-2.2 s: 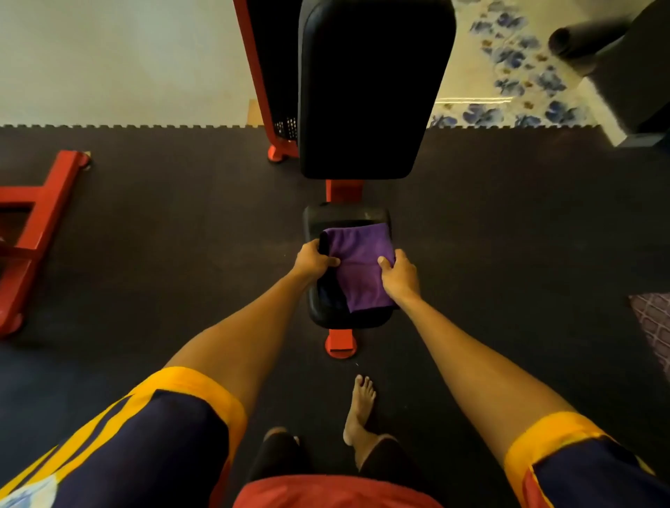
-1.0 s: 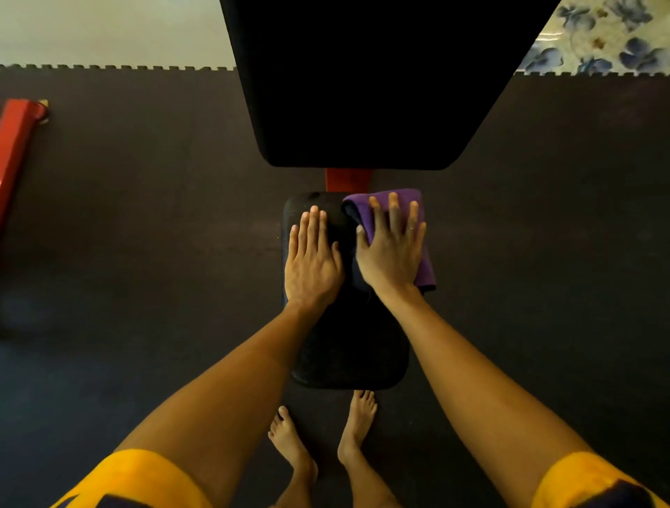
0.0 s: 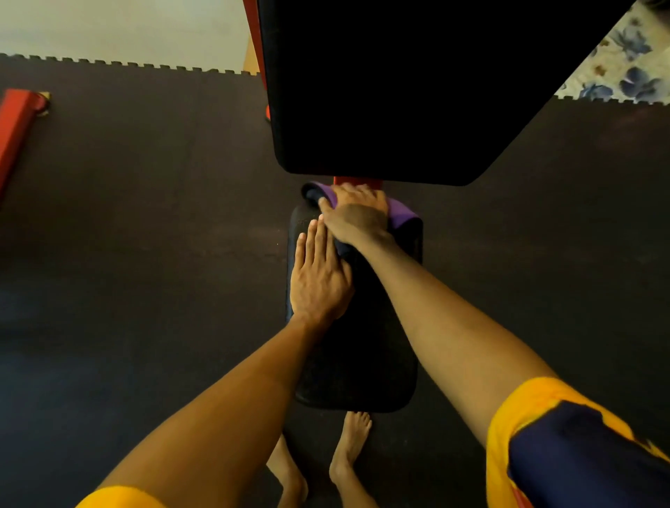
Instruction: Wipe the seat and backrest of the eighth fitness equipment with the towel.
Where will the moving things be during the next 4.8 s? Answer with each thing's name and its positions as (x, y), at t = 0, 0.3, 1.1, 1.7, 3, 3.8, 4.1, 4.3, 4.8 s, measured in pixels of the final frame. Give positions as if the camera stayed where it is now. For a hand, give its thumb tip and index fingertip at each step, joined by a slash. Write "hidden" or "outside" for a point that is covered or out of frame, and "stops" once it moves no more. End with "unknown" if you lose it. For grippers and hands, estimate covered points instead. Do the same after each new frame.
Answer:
purple towel: (361, 212) (383, 220) (327, 223) (314, 233) (341, 237) (404, 231) (411, 237) (413, 246) (416, 275)
left hand: (342, 256)/(326, 223) (333, 259)/(306, 231) (321, 279)/(293, 252) (324, 291)/(282, 279) (323, 296)/(284, 276) (344, 275)/(328, 243) (365, 275)/(342, 239) stops
right hand: (327, 198)/(339, 191) (355, 212)/(365, 194) (296, 243)/(289, 216) (282, 268)/(281, 248) (303, 248)/(317, 211) (387, 223)/(415, 203) (398, 221)/(430, 205) (398, 237)/(430, 219) (401, 260)/(437, 244)

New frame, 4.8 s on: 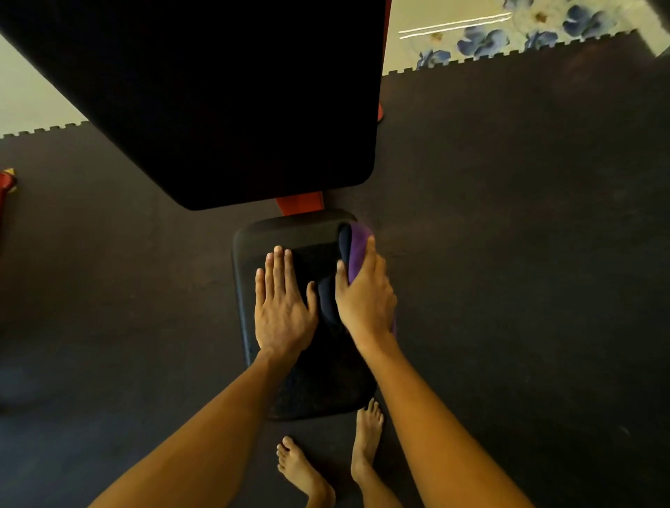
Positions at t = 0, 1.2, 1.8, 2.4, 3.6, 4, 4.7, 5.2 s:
purple towel: (359, 272) (351, 320) (343, 278) (297, 295) (253, 309) (254, 309) (300, 312) (306, 314)
left hand: (310, 283)/(282, 253) (280, 318)/(253, 292) (280, 319)/(251, 295) (272, 348)/(236, 346) (269, 352)/(241, 361) (262, 368)/(238, 387) (299, 384)/(270, 420) (307, 385)/(282, 430)
right hand: (340, 262)/(374, 238) (329, 322)/(341, 283) (311, 281)/(315, 243) (276, 330)/(254, 296) (223, 353)/(235, 333) (226, 349)/(233, 331) (317, 347)/(278, 351) (327, 344)/(289, 357)

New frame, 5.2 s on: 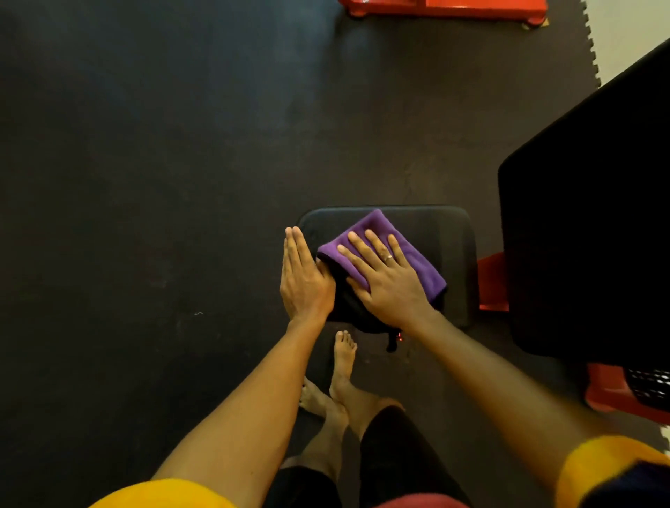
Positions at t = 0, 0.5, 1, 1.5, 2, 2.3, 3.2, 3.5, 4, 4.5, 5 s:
purple towel: (380, 264) (347, 223) (338, 216) (358, 240) (357, 265) (318, 245) (316, 251) (317, 274) (331, 293) (341, 299) (332, 297)
left hand: (320, 255)/(292, 230) (314, 255)/(289, 236) (317, 253)/(290, 234) (306, 256)/(288, 242) (291, 278)/(288, 268) (299, 283)/(292, 283) (290, 283)/(303, 275) (269, 315)/(284, 302) (262, 318)/(274, 305) (273, 322)/(276, 309) (292, 332)/(286, 320)
right hand: (351, 278)/(346, 244) (311, 212)/(321, 206) (294, 206)/(316, 212) (328, 249)/(328, 215) (328, 282)/(318, 250) (281, 277)/(276, 264) (288, 282)/(280, 264) (275, 313)/(276, 292) (321, 330)/(289, 307) (327, 329)/(290, 311) (302, 331)/(277, 303)

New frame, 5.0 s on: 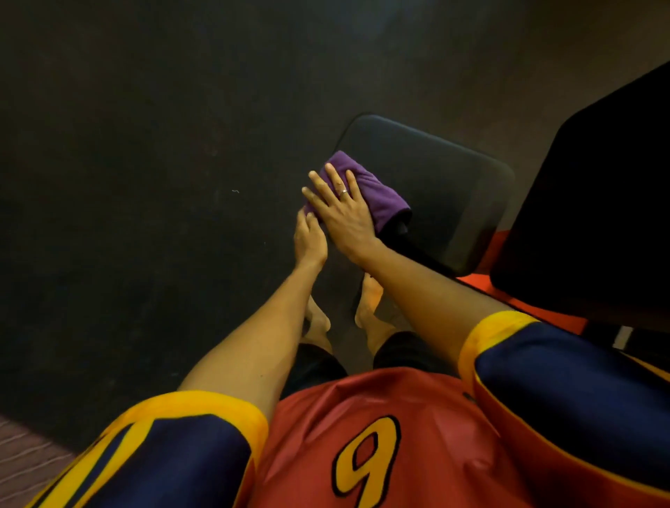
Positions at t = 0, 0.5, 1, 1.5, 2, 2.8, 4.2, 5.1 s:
purple towel: (356, 199) (433, 247) (375, 260) (263, 236) (212, 101) outside outside outside
left hand: (310, 213)/(309, 205) (387, 260)/(387, 247) (359, 250)/(358, 240) (225, 213)/(232, 205) (159, 97)/(166, 77) outside outside outside
right hand: (319, 217)/(307, 183) (398, 269)/(389, 234) (356, 282)/(363, 212) (315, 202)/(311, 196) (255, 44)/(234, 45) outside outside outside

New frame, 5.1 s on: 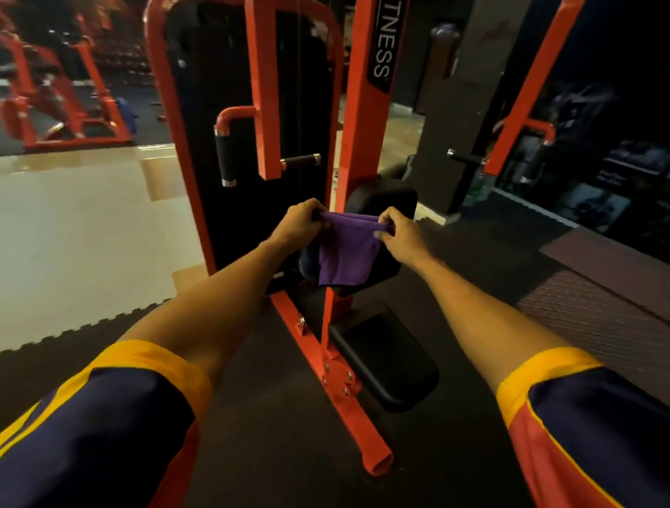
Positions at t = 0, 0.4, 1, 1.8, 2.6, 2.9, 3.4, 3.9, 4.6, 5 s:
purple towel: (347, 249) (364, 231) (374, 197) (381, 186) (411, 189) (404, 191) (420, 204) (419, 198) (415, 216) (404, 223)
left hand: (321, 225)/(321, 214) (336, 210)/(336, 203) (358, 177)/(368, 183) (367, 187)/(381, 190) (384, 183)/(394, 176) (386, 186)/(398, 180) (387, 187)/(400, 179) (387, 187)/(401, 179) (386, 186)/(400, 180) (383, 188)/(396, 182)
right hand: (375, 234)/(379, 228) (393, 213)/(392, 204) (365, 189)/(381, 180) (363, 180)/(394, 178) (405, 173)/(412, 184) (398, 175)/(415, 183) (426, 190)/(416, 198) (426, 190)/(415, 192) (418, 205)/(416, 203) (400, 214)/(416, 216)

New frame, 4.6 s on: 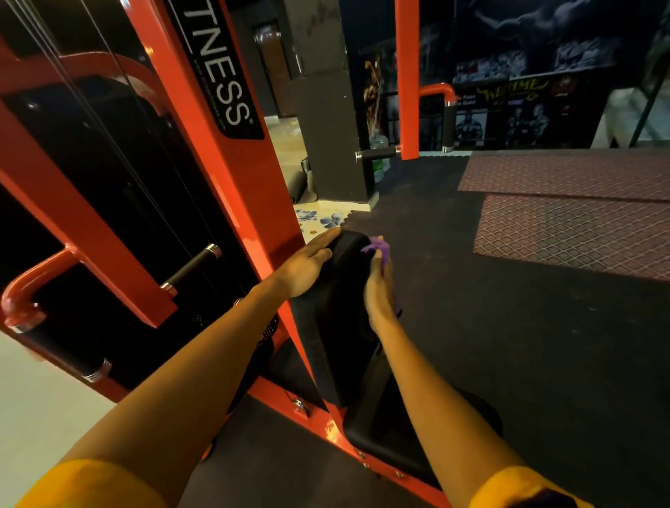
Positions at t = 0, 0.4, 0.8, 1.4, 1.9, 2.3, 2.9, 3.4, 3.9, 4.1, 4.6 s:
purple towel: (379, 264) (373, 282) (346, 302) (310, 328) (314, 353) (333, 340) (358, 323) (367, 317) (380, 311) (387, 277) (380, 248)
left hand: (327, 252)/(338, 231) (325, 255)/(334, 236) (332, 255)/(340, 234) (336, 258)/(345, 237) (335, 260)/(345, 239) (335, 259)/(346, 238) (335, 257)/(346, 236) (333, 261)/(342, 236) (351, 267)/(357, 225) (356, 271)/(357, 226) (357, 269)/(360, 224)
right hand: (377, 251)/(370, 245) (364, 277)/(381, 263) (325, 310)/(364, 281) (276, 319)/(329, 294) (301, 335)/(331, 314) (317, 332)/(345, 326) (349, 315)/(341, 317) (359, 314)/(370, 307) (368, 299)/(380, 287) (380, 251)/(376, 246) (380, 232)/(365, 228)

